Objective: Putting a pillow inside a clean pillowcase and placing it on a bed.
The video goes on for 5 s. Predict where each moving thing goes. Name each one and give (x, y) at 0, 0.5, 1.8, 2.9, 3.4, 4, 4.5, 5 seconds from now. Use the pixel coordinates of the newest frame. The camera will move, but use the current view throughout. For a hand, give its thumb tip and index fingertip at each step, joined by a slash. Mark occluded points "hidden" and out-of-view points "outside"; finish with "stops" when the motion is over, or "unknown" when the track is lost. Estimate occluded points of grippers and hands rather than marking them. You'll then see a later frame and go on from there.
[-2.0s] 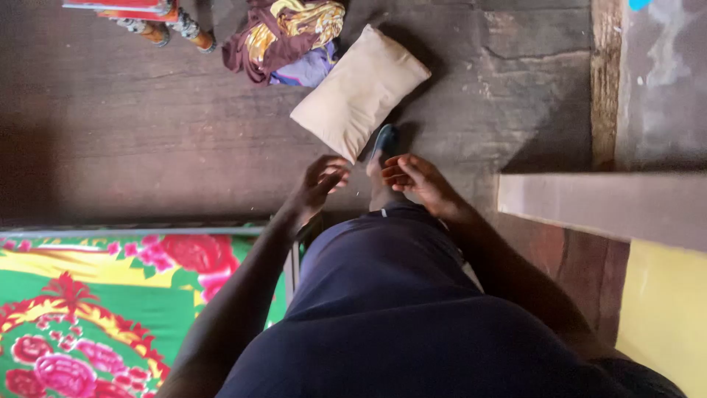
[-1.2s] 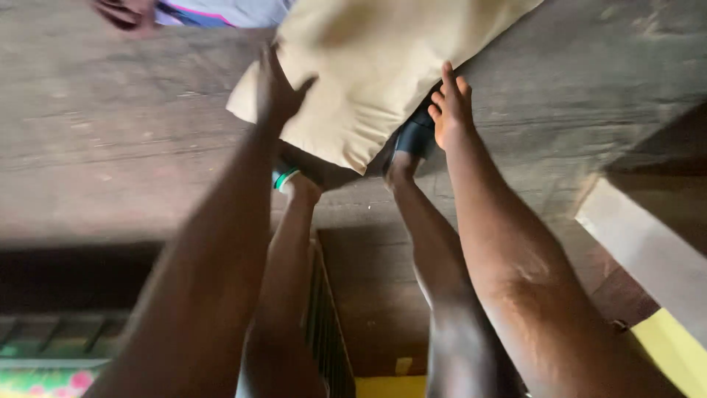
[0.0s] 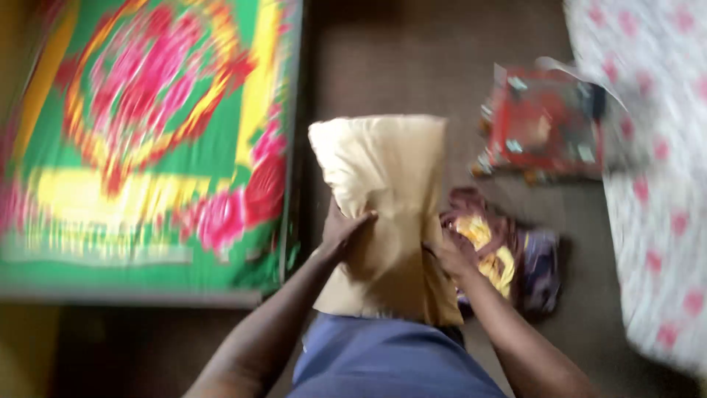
beige pillow: (387, 216) (256, 210) (214, 193) stops
left hand: (377, 207)/(345, 179) (205, 238)/(166, 242) outside outside outside outside outside outside
right hand: (434, 236)/(443, 215) (265, 209)/(259, 189) outside outside outside outside outside outside

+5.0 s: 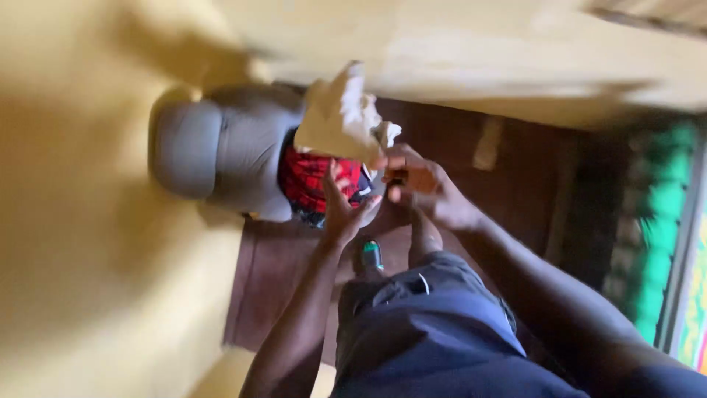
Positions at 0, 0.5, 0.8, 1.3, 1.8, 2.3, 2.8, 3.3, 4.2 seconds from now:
off-white pillowcase: (342, 116) (621, 222) outside outside outside outside outside (678, 334) outside
left hand: (377, 195)/(334, 163) (619, 270)/(620, 222) outside outside outside outside outside outside outside
right hand: (393, 191)/(380, 162) outside/(671, 380) outside outside outside outside outside outside outside

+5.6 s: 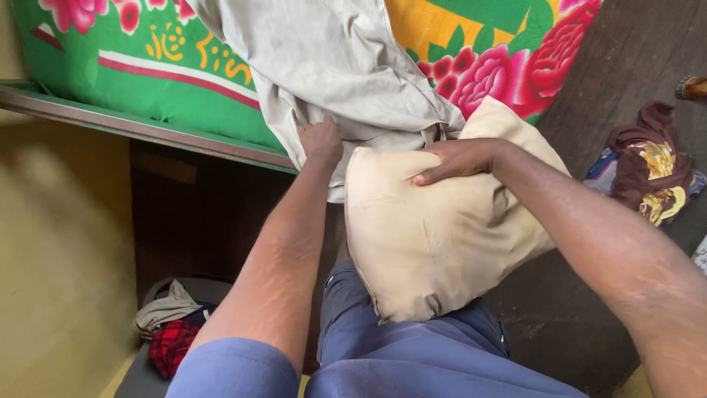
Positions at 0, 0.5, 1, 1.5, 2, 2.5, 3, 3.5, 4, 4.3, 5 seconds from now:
beige pillow: (442, 221) (431, 201) (438, 145) (441, 130) (449, 141) (429, 122) (402, 136) (423, 136) (443, 269) outside (473, 391)
off-white pillowcase: (337, 77) (321, 50) (320, 33) (320, 22) (386, 2) (341, 13) (365, 25) outside (427, 61) (455, 114) (423, 174)
left hand: (331, 136)/(328, 115) (310, 113)/(309, 116) (307, 176)/(306, 163) (366, 97)/(337, 57) (439, 108)/(455, 90) (361, 106)/(366, 78) (318, 88)/(293, 66) (317, 48)/(312, 35) (285, 162)/(282, 153) (247, 194)/(252, 176) (268, 262)/(279, 237)
right hand: (415, 184)/(407, 175) (384, 160)/(375, 155) (455, 37)/(442, 45) (403, 160)/(433, 75) (387, 120)/(392, 108) (414, 47)/(409, 19) (454, 117)/(459, 97) (443, 77)/(439, 68) (538, 130)/(536, 109) (571, 162)/(569, 142) (529, 204)/(501, 185)

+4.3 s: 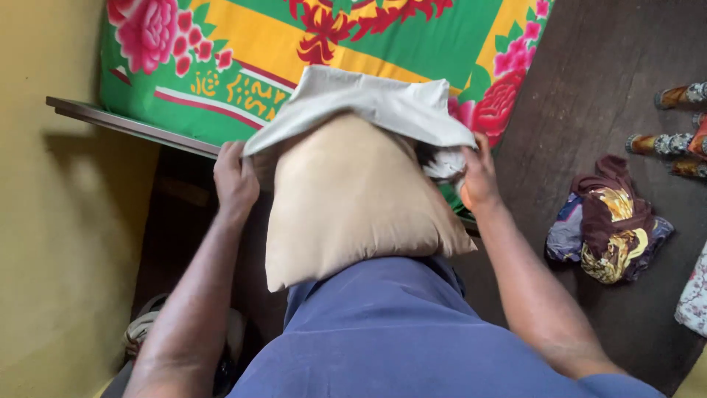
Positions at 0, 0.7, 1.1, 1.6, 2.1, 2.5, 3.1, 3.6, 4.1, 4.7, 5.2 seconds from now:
beige pillow: (356, 199) (354, 194) (341, 123) (361, 92) outside (368, 114) hidden hidden hidden hidden hidden
off-white pillowcase: (370, 99) (358, 127) (269, 186) (341, 159) outside (368, 60) (361, 119) (363, 117) (348, 120) stops
left hand: (245, 151)/(250, 142) (253, 199)/(263, 187) (223, 119)/(243, 106) (194, 89)/(206, 80) outside (230, 125)/(232, 113) (291, 195)/(289, 186) (352, 217)/(343, 199) (297, 257)/(287, 241) outside outside
right hand: (463, 147)/(462, 135) (445, 182)/(430, 173) (479, 118)/(448, 112) (501, 91)/(499, 70) unknown

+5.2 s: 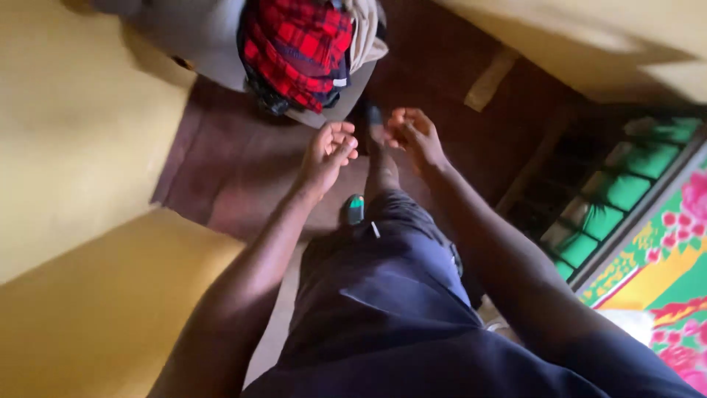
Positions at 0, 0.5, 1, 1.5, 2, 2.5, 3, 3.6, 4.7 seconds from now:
off-white pillowcase: (365, 31) (365, 31) outside (368, 76) (488, 255) outside outside outside (706, 368)
left hand: (353, 140)/(351, 130) (352, 38)/(349, 34) (331, 30)/(328, 34) (320, 75)/(341, 90) (443, 327)/(466, 318) (502, 320)/(521, 324) outside outside outside
right hand: (399, 119)/(395, 115) (356, 46)/(360, 36) outside (356, 202)/(354, 194) (453, 367)/(521, 354) outside outside outside outside/(654, 396)

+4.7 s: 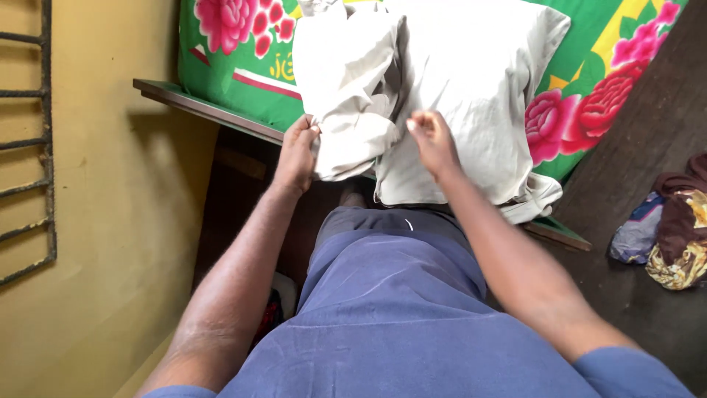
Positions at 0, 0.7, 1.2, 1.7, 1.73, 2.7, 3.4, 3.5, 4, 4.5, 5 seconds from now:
beige pillow: hidden hidden hidden hidden hidden hidden (299, 113) (283, 178) (263, 94) (261, 78) hidden
off-white pillowcase: (470, 99) (470, 99) (470, 99) (470, 99) (470, 99) (428, 124) (381, 105) (365, 129) (352, 114) (366, 104) (403, 119)
off-white pillowcase: (348, 88) (293, 70) (299, 118) (292, 123) (290, 124) (285, 58) outside (277, 12) (297, 4) outside outside
left hand: (316, 128)/(326, 125) (222, 121)/(223, 110) (314, 189)/(294, 172) (256, 145)/(261, 145) (254, 144)/(256, 146) (328, 40)/(303, 49) (269, 65)/(274, 35) (278, 68)/(285, 43) (203, 100)/(202, 74) (233, 52)/(245, 43) (273, 56)/(265, 32)
right hand: (406, 125)/(407, 123) (384, 101)/(364, 80) (347, 179)/(342, 169) (395, 173)/(375, 162) (395, 173)/(374, 163) (376, 131)/(379, 104) (356, 34)/(348, 45) (332, 64)/(328, 70) (388, 24)/(365, 28) (386, 67)/(398, 39) outside

